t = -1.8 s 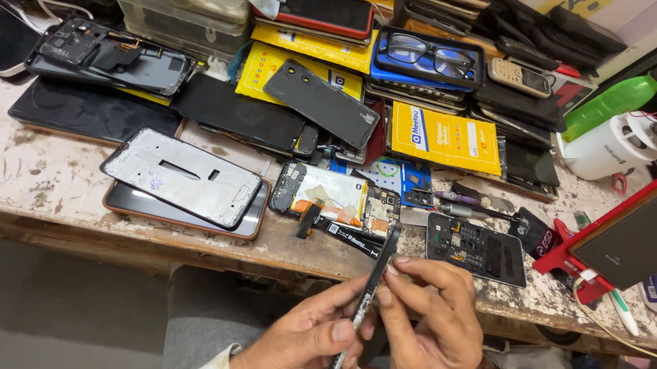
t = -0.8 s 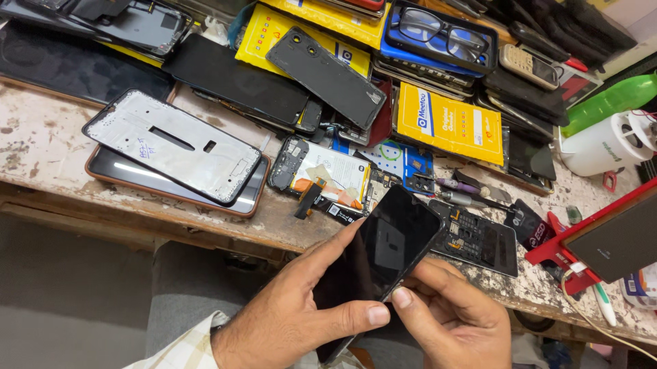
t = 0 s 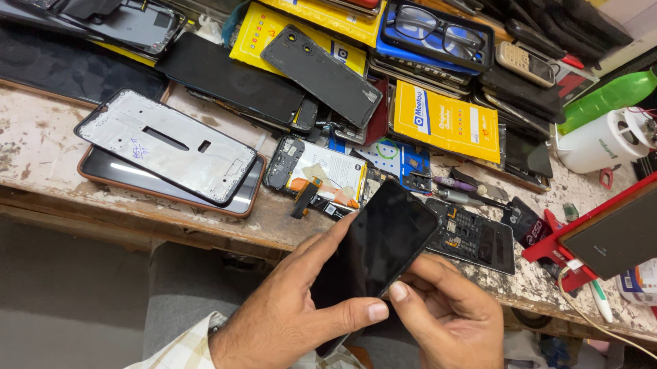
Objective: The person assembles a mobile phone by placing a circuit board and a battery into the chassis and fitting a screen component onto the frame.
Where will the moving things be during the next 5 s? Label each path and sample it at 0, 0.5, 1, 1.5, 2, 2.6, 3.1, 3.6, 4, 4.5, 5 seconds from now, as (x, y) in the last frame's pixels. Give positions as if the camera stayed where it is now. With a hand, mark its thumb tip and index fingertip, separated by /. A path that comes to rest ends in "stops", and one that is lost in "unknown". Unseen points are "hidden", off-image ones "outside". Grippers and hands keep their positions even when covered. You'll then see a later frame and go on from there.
black smartphone: (370, 262) (368, 263) (367, 262) (368, 263) (369, 262) (370, 261) (360, 268) (357, 267) (356, 268) (354, 272) (352, 276)
left hand: (378, 313)/(360, 213) (380, 307)/(361, 213) (379, 307)/(363, 216) (379, 308)/(362, 216) (381, 309)/(366, 212) (382, 311)/(355, 214) (377, 308)/(358, 224) (370, 308)/(349, 224) (370, 308)/(351, 225) (367, 303)/(359, 236) (365, 301)/(362, 243)
right hand: (399, 291)/(401, 259) (395, 287)/(396, 252) (394, 288)/(395, 253) (393, 290)/(396, 257) (395, 289)/(396, 256) (397, 289)/(399, 255) (389, 291)/(388, 258) (386, 290)/(386, 258) (386, 291)/(385, 257) (384, 286)/(381, 252) (386, 279)/(380, 254)

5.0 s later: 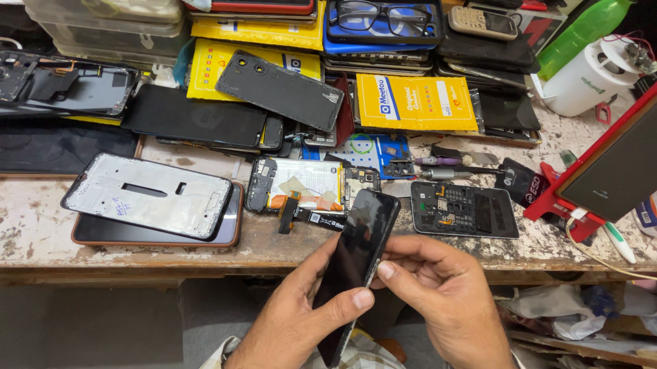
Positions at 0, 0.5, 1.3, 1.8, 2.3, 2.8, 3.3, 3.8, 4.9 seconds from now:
black smartphone: (353, 274) (351, 274) (348, 274) (340, 263) (332, 253) (329, 253) (344, 216) (335, 244) (343, 254)
silver precision screwdriver: (440, 174) (440, 174) (440, 174) (440, 174) (440, 174) (439, 169) (446, 143) (521, 202) (411, 287)
left hand: (366, 297)/(358, 239) (361, 294)/(356, 240) (356, 300)/(353, 244) (335, 285)/(342, 242) (333, 259)/(338, 227) (327, 262)/(336, 229) (342, 237)/(348, 215) (342, 259)/(340, 222) (353, 269)/(345, 222)
right hand: (387, 269)/(378, 246) (385, 269)/(378, 244) (383, 278)/(375, 247) (460, 194)/(458, 181) (459, 162)/(458, 148) (447, 175)/(446, 161) (437, 152)/(432, 137) (518, 210)/(529, 198) (396, 279)/(400, 258)

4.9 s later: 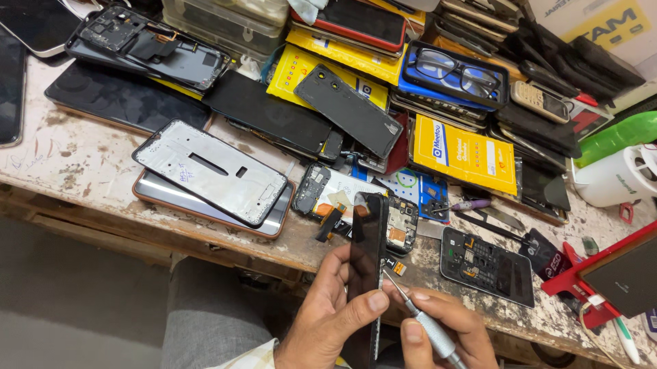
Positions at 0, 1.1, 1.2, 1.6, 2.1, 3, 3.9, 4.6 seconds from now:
black smartphone: (366, 279) (386, 275) (392, 275) (397, 275) (396, 275) (392, 256) (361, 287) (328, 297)
silver precision screwdriver: (431, 330) (453, 327) (460, 328) (464, 330) (464, 330) (439, 323) (393, 340) (367, 345)
left hand: (378, 297)/(371, 248) (405, 301)/(383, 247) (412, 304)/(382, 245) (417, 304)/(377, 245) (415, 302)/(386, 241) (409, 282)/(381, 228) (341, 271)/(351, 267) (303, 274)/(321, 271)
right hand: (411, 318)/(420, 299) (438, 317)/(447, 301) (448, 318)/(457, 303) (455, 316)/(464, 303) (455, 315)/(465, 301) (401, 327)/(439, 289) (351, 332)/(376, 329) (340, 359)/(347, 340)

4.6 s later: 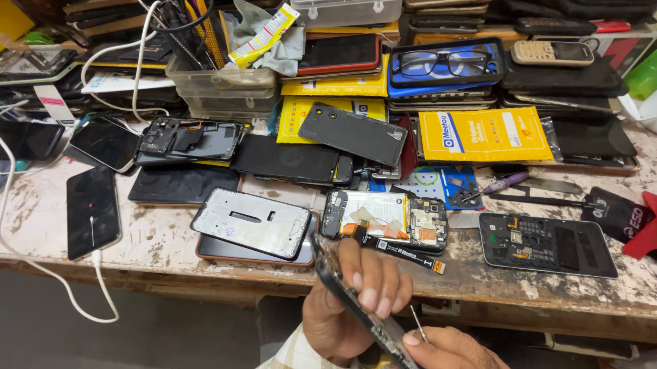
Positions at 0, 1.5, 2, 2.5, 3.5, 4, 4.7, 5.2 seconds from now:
black smartphone: (359, 307) (379, 300) (379, 301) (381, 299) (388, 296) (399, 280) (409, 273) (411, 273)
silver precision screwdriver: (430, 348) (473, 352) (472, 355) (472, 353) (469, 352) (496, 316) (531, 301) (533, 299)
left hand: (330, 292)/(351, 285) (354, 274)/(380, 276) (357, 274)/(381, 274) (356, 271)/(382, 275) (363, 264)/(389, 259) (388, 244)/(396, 227) (400, 234)/(405, 214) (401, 233)/(408, 217)
right hand: (414, 367)/(414, 347) (440, 339)/(441, 313) (436, 338)/(443, 314) (438, 335)/(438, 314) (429, 325)/(430, 304) (466, 301)/(466, 284) (501, 285)/(492, 272) (504, 286)/(495, 273)

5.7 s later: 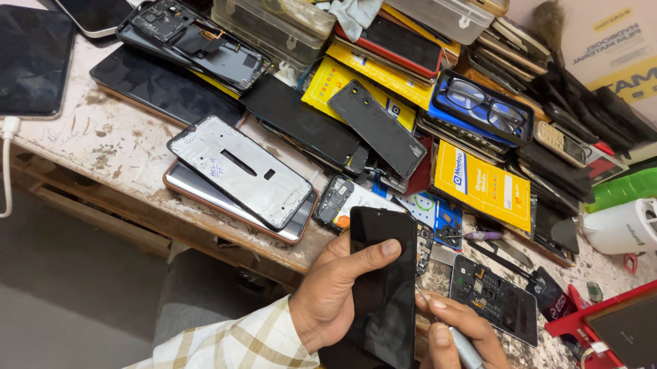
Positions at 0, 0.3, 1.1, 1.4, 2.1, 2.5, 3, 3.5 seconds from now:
black smartphone: (382, 288) (382, 288) (383, 287) (382, 287) (382, 288) (388, 284) (390, 270) (386, 271)
silver precision screwdriver: (460, 344) (460, 344) (462, 342) (461, 343) (462, 343) (476, 345) (450, 320) (446, 320)
left hand: (391, 246)/(400, 232) (391, 245)/(398, 234) (393, 243)/(399, 230) (390, 244)/(397, 233) (392, 244)/(399, 232) (397, 238)/(405, 227) (391, 236)/(402, 219) (383, 234)/(401, 223)
right hand: (439, 324)/(436, 310) (438, 322)/(437, 309) (438, 321)/(437, 308) (438, 321)/(435, 308) (437, 320)/(434, 307) (469, 326)/(467, 304) (421, 299)/(436, 288) (415, 305)/(427, 292)

